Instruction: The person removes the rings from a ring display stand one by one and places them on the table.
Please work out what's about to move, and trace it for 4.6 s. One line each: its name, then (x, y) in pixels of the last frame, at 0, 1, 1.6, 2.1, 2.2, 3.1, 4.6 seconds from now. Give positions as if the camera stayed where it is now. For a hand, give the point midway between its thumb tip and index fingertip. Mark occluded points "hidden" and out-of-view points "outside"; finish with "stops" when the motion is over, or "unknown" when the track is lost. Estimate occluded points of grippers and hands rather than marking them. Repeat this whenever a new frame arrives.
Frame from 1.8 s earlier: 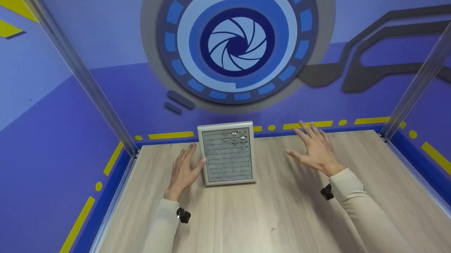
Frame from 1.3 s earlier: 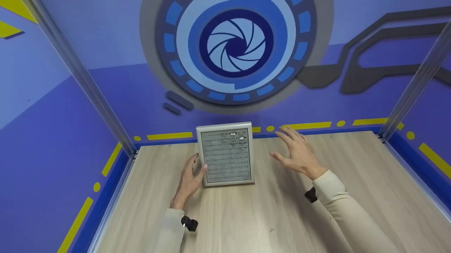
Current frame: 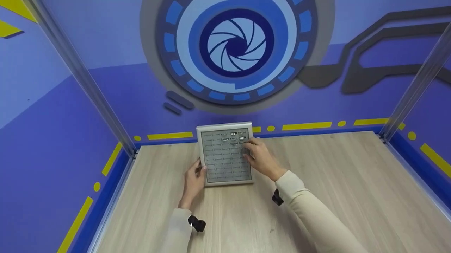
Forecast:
thin silver ring: (244, 148) (244, 147) (246, 148) (255, 150) (256, 150) (265, 161) (269, 172)
right hand: (245, 153) (245, 151) (250, 151) (258, 153) (259, 154) (268, 164) (273, 174)

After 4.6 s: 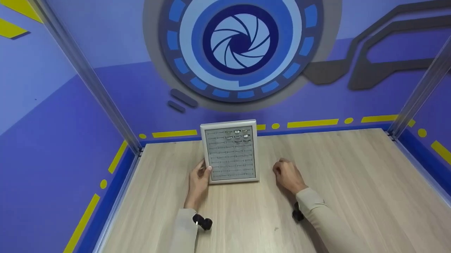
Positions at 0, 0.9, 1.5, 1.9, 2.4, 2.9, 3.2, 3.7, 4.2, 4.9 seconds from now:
dark metal ring: (246, 141) (246, 141) (246, 141) (246, 141) (246, 140) (246, 141) (247, 141) (251, 142) (256, 143) (269, 148)
right hand: (278, 172) (263, 153) (250, 145) (248, 143) (250, 143) (250, 144) (250, 145) (254, 145) (261, 146) (272, 152)

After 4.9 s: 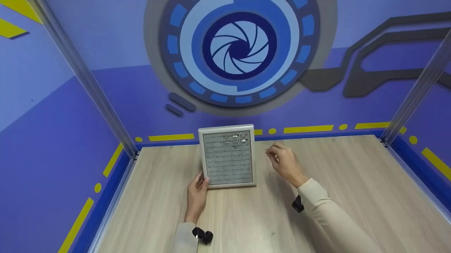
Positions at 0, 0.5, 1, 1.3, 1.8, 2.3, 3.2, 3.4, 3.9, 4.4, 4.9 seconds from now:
dark metal ring: (266, 153) (273, 160) (276, 167) (276, 171) stops
right hand: (269, 156) (275, 163) (278, 169) (279, 172) (281, 175) (281, 176) (281, 172) (278, 166) (267, 152) (256, 144) (247, 143)

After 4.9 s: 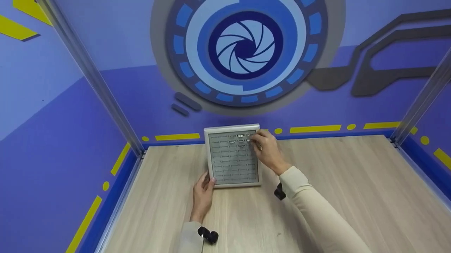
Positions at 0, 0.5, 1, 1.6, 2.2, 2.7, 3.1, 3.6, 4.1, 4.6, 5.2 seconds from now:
wide shiny silver ring: (249, 140) (249, 141) (249, 140) (249, 140) (249, 140) (249, 141) (251, 141) (261, 143) (273, 149) (280, 157) (289, 166)
right hand: (253, 143) (251, 142) (251, 142) (251, 142) (251, 142) (252, 143) (256, 143) (264, 147) (275, 154) (283, 162) (293, 171)

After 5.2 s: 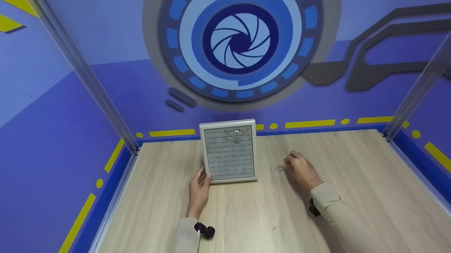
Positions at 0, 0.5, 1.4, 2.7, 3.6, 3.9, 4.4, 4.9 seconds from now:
small shiny ring: (245, 130) (245, 130) (245, 130) (245, 130) (245, 130) (245, 131) (248, 132) (264, 142)
right hand: (289, 165) (289, 168) (290, 170) (262, 141) (248, 133) (248, 133) (252, 136) (268, 147)

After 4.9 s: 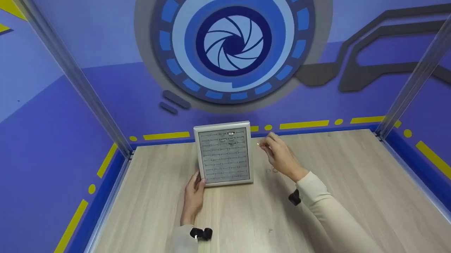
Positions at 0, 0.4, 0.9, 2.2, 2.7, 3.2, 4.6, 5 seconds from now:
small shiny ring: (259, 144) (268, 161) (268, 176) (269, 179) (269, 179) hidden hidden hidden
right hand: (263, 149) (273, 165) (274, 179) (264, 162) (246, 149) (238, 148) stops

